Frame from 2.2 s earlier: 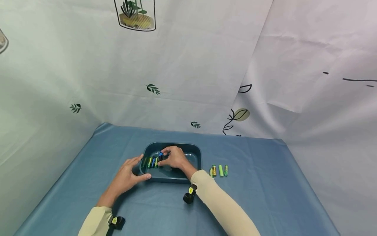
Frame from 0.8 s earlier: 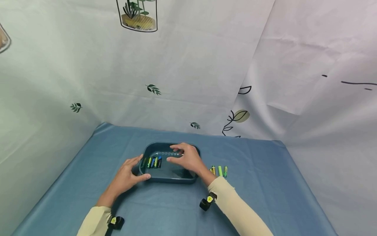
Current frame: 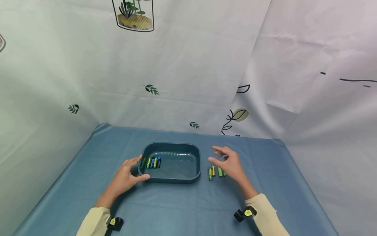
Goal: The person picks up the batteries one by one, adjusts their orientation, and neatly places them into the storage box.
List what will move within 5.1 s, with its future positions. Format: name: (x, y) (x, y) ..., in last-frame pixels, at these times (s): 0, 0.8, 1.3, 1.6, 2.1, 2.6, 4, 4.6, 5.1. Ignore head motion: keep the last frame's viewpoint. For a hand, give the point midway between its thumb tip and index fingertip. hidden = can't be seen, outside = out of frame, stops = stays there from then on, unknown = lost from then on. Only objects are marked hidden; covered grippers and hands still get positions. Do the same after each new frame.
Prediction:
slim green patterned battery: (224, 174) (224, 174) (225, 170) (225, 171) (226, 167) (221, 156) (184, 149) (172, 151) (166, 154)
right hand: (208, 155) (224, 170) (223, 173) (223, 173) (224, 170) (218, 158) (180, 150) (168, 154) (161, 156)

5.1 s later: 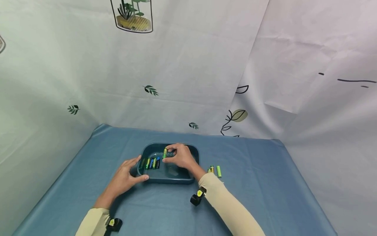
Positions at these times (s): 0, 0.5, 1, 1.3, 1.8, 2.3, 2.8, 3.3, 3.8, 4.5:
slim green patterned battery: (165, 154) (163, 157) (162, 160) stops
right hand: (160, 156) (158, 159) (157, 162) (156, 163) (158, 162) (175, 153) (204, 153) (217, 165) (216, 172) (216, 174)

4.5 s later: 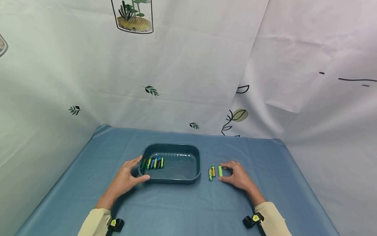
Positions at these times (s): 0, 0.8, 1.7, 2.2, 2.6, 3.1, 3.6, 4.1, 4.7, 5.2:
plain lime green battery: (220, 171) (219, 163) (199, 152) (185, 149) (178, 150) (171, 153) (167, 157) (166, 160) stops
right hand: (217, 173) (216, 166) (195, 154) (181, 152) (173, 152) (166, 156) (161, 160) (161, 163) (160, 163) (161, 160)

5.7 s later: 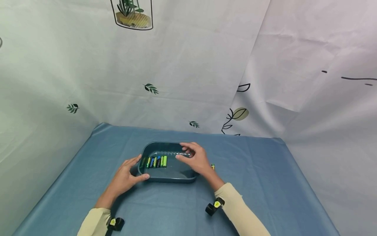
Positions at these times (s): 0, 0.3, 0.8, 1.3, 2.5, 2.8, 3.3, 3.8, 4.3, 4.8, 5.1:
yellow-gold battery: (213, 167) (213, 167) (213, 167) (213, 167) (214, 170) (214, 170) (214, 165) (211, 158) (203, 151) (191, 148) (183, 149)
right hand: (175, 151) (192, 149) (212, 157) (214, 166) (211, 172) (211, 172) (211, 168) (208, 161) (199, 153) (187, 151) (180, 151)

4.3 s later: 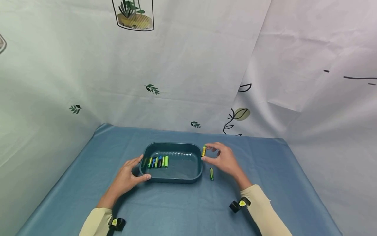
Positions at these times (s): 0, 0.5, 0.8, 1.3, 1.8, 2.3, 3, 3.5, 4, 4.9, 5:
yellow-gold battery: (204, 151) (192, 149) (185, 149) (179, 149) (174, 153) (171, 156) (170, 159) stops
right hand: (200, 153) (188, 151) (181, 151) (175, 152) (170, 155) (167, 158) (165, 161) (165, 162) (169, 151) (209, 159) (210, 161)

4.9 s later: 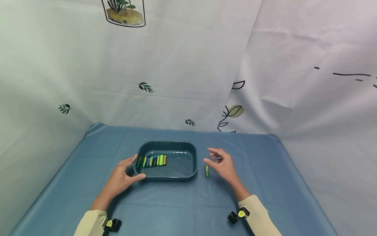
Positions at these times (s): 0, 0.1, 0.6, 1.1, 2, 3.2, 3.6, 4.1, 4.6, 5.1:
green and black battery: (207, 171) (207, 171) (207, 171) (207, 171) (207, 167) (196, 153) (188, 149) (177, 151) (172, 152) (170, 156)
right hand: (204, 157) (205, 159) (204, 168) (203, 174) (204, 170) (192, 155) (184, 152) (173, 153) (167, 155) (165, 158)

